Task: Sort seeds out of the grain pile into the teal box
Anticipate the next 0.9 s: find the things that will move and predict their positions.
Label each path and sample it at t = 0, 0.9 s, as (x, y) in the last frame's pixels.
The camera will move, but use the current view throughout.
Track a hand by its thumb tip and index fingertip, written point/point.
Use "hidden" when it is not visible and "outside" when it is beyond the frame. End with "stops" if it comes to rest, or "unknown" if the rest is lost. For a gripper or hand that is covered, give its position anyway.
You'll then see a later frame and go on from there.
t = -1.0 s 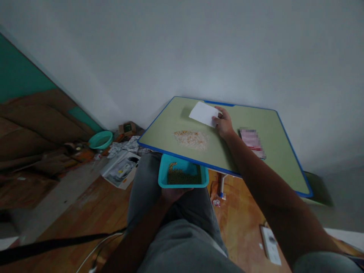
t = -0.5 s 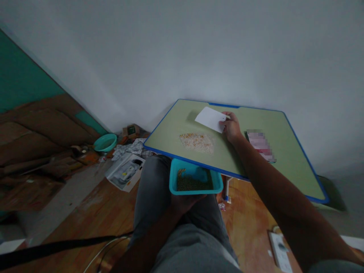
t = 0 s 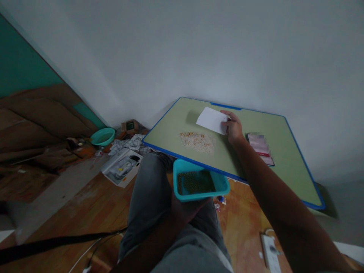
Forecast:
right hand: (223, 125)/(222, 114) (215, 125)/(217, 117)

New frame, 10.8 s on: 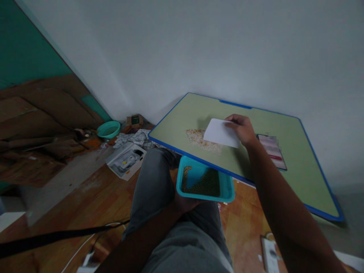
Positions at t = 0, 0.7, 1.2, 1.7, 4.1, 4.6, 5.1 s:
white paper card: (222, 133) (221, 136) (221, 136) (222, 137) (217, 142) (210, 143) (207, 147)
teal plastic box: (205, 180) (205, 180) (204, 180) (204, 180) hidden (203, 178) (200, 175)
right hand: (225, 125)/(225, 124) (223, 127)/(223, 126) (224, 127)/(224, 126) (223, 128)/(224, 128) (216, 134)/(217, 133) (211, 137)/(215, 134) (207, 141)/(211, 137)

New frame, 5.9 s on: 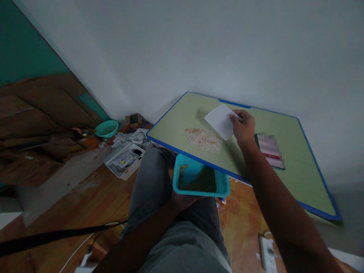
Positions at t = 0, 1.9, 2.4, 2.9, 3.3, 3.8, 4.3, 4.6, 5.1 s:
white paper card: (220, 121) (197, 121) (198, 122) (200, 123) (197, 121) (184, 131) (183, 134) (180, 136) (179, 138)
teal plastic box: (200, 177) hidden (200, 179) (198, 177) (189, 170) (188, 168) stops
right hand: (228, 115)/(230, 114) (202, 121)/(202, 113) (205, 121)/(204, 113) (208, 121)/(206, 113) (206, 121)/(206, 112) (192, 133)/(189, 121) (191, 136)/(188, 124) (189, 138)/(186, 126) (187, 140)/(184, 128)

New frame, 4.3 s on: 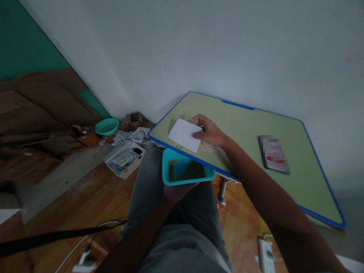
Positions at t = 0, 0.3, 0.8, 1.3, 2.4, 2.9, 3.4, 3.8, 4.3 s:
white paper card: (185, 135) (183, 137) (182, 139) (206, 112) (218, 121) (214, 126) (211, 126) (211, 124) (213, 138)
teal plastic box: (188, 168) (188, 167) (188, 168) (191, 170) (200, 179) (200, 180) (201, 179) (201, 179) (205, 182)
left hand: (169, 171)/(183, 164) (169, 172)/(181, 164) (169, 171)/(181, 164) (172, 173)/(185, 167) (179, 179)/(194, 176) (181, 180)/(192, 176) (180, 180)/(193, 176) (181, 180)/(193, 177) (181, 179)/(199, 177)
right hand: (194, 137)/(191, 125) (192, 139)/(189, 127) (190, 141)/(187, 128) (216, 118)/(216, 105) (222, 115)/(220, 103) (218, 123)/(214, 110) (215, 123)/(213, 109) (216, 122)/(213, 108) (214, 135)/(206, 122)

